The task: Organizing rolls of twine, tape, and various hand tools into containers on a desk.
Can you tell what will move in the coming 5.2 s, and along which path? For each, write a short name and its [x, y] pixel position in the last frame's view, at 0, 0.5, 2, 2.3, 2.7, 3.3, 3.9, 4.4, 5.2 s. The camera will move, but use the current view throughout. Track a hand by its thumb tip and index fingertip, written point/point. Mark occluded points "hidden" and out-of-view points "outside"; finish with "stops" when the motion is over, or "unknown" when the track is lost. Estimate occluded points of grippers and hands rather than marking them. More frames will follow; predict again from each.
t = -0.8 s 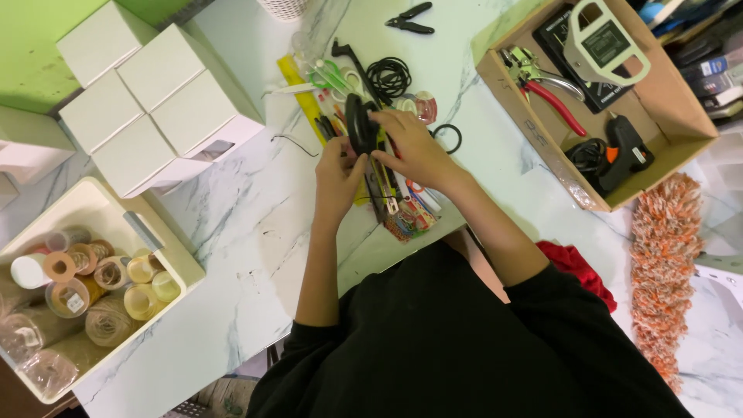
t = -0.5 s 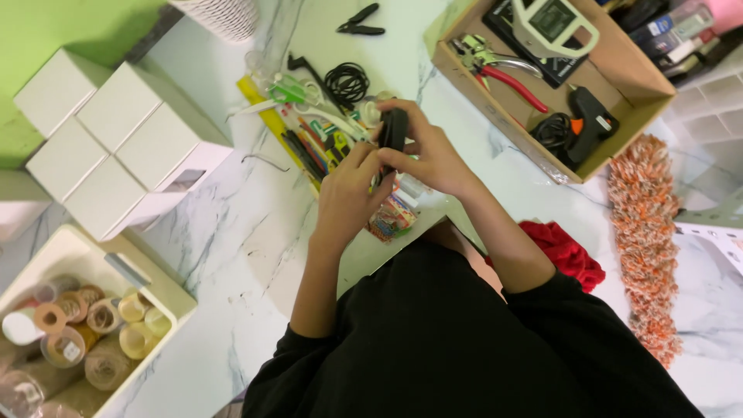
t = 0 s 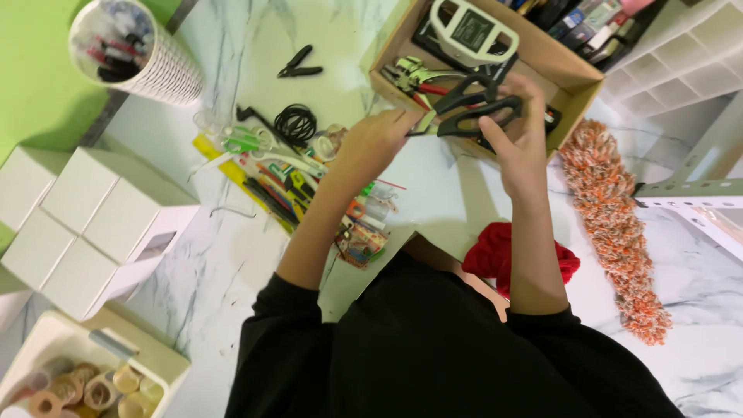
large black-handled scissors: [450, 113] [466, 73] [470, 73] [470, 72] [456, 72] [456, 72] [466, 70] [466, 43] [458, 75]
left hand: [407, 133]/[419, 115] [437, 81]/[450, 65] [467, 107]/[475, 101] [465, 100]/[465, 99] [406, 119]/[407, 105] [369, 170]/[373, 160] [398, 138]/[403, 129] [417, 83]/[400, 49] [419, 73]/[412, 41]
right hand: [479, 122]/[509, 79] [471, 101]/[479, 61] [492, 131]/[489, 122] [493, 119]/[494, 116] [417, 138]/[415, 130] [396, 106]/[391, 97] [427, 58]/[411, 35] [510, 20]/[535, 5] [508, 94]/[511, 83]

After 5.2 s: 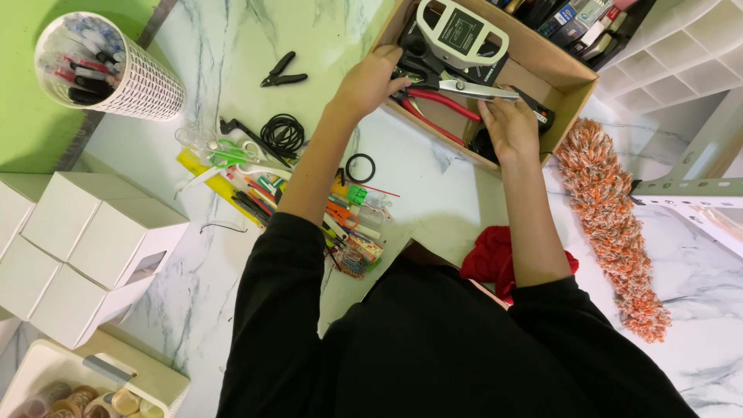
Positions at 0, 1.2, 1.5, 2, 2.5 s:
large black-handled scissors: [447, 82] [438, 85] [439, 85] [434, 84] [428, 79]
left hand: [407, 83]/[398, 49] [389, 72]/[394, 57] [388, 71]/[391, 60] [381, 73]/[389, 60] [385, 91]/[385, 81]
right hand: [500, 99]/[502, 87] [481, 107]/[483, 93] [483, 108]/[483, 92] [471, 106]/[468, 88] [456, 90]/[457, 75]

